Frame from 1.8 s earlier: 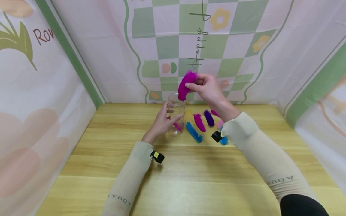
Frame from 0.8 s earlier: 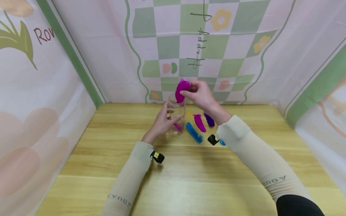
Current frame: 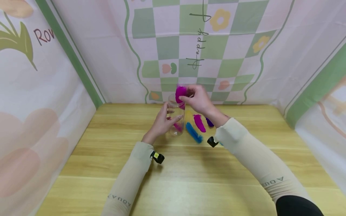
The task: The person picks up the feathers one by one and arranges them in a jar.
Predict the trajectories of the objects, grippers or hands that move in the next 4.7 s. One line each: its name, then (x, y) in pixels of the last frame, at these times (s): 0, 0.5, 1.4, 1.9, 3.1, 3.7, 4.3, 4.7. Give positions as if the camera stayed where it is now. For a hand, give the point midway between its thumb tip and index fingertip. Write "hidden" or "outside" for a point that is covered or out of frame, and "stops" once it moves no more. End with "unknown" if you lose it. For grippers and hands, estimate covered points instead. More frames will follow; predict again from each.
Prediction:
magenta feather: (181, 96) (177, 126) stops
right hand: (186, 96) (185, 96) (190, 97) (196, 98) (213, 104) (222, 107) (227, 111) (228, 114)

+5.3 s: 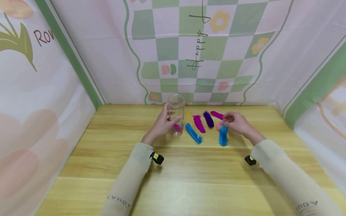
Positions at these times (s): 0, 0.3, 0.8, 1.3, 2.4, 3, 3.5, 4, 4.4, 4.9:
right hand: (229, 120) (230, 123) (232, 125) (234, 128) (231, 131) (231, 133) (231, 132) (232, 130) stops

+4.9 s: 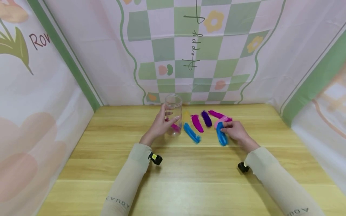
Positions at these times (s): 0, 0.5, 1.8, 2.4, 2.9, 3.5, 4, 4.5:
blue feather: (221, 134) (223, 132) (223, 132) (222, 131) (221, 129) (220, 127) (219, 125) (218, 122)
right hand: (229, 128) (232, 126) (231, 125) (230, 123) (230, 122) (230, 119) (230, 118) (229, 115)

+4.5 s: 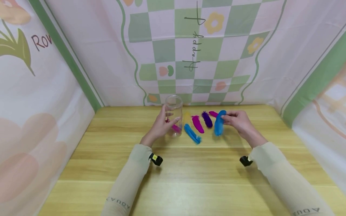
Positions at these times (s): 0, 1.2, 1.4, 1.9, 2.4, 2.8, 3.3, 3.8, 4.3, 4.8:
blue feather: (219, 123) (217, 117) (217, 115) (217, 114) (216, 112) (215, 112) (215, 111) (213, 109) (212, 107) (210, 107)
right hand: (229, 116) (228, 110) (227, 109) (227, 107) (226, 105) (226, 104) (225, 102) (224, 101) (222, 99) (221, 99)

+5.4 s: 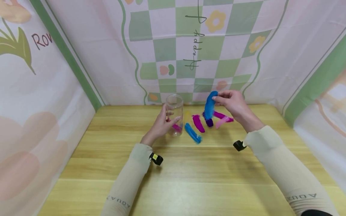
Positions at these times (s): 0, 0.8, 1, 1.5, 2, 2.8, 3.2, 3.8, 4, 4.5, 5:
blue feather: (210, 105) (208, 104) (208, 103) (207, 102) (205, 101) (203, 99) (203, 99) (200, 97) (199, 96) (197, 94) (194, 92)
right hand: (220, 96) (219, 95) (219, 95) (218, 94) (216, 92) (214, 92) (214, 91) (211, 89) (210, 88) (208, 87) (205, 84)

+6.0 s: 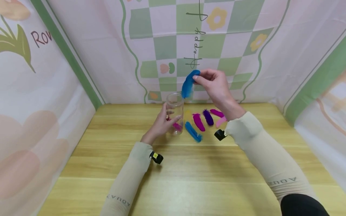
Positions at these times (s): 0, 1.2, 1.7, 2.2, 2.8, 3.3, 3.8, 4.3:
blue feather: (188, 84) (183, 90) (180, 93) (179, 96) (179, 98) (179, 99) (179, 101) (175, 126)
right hand: (201, 76) (194, 82) (192, 87) (189, 89) (188, 92) (188, 93) (187, 95) (186, 97)

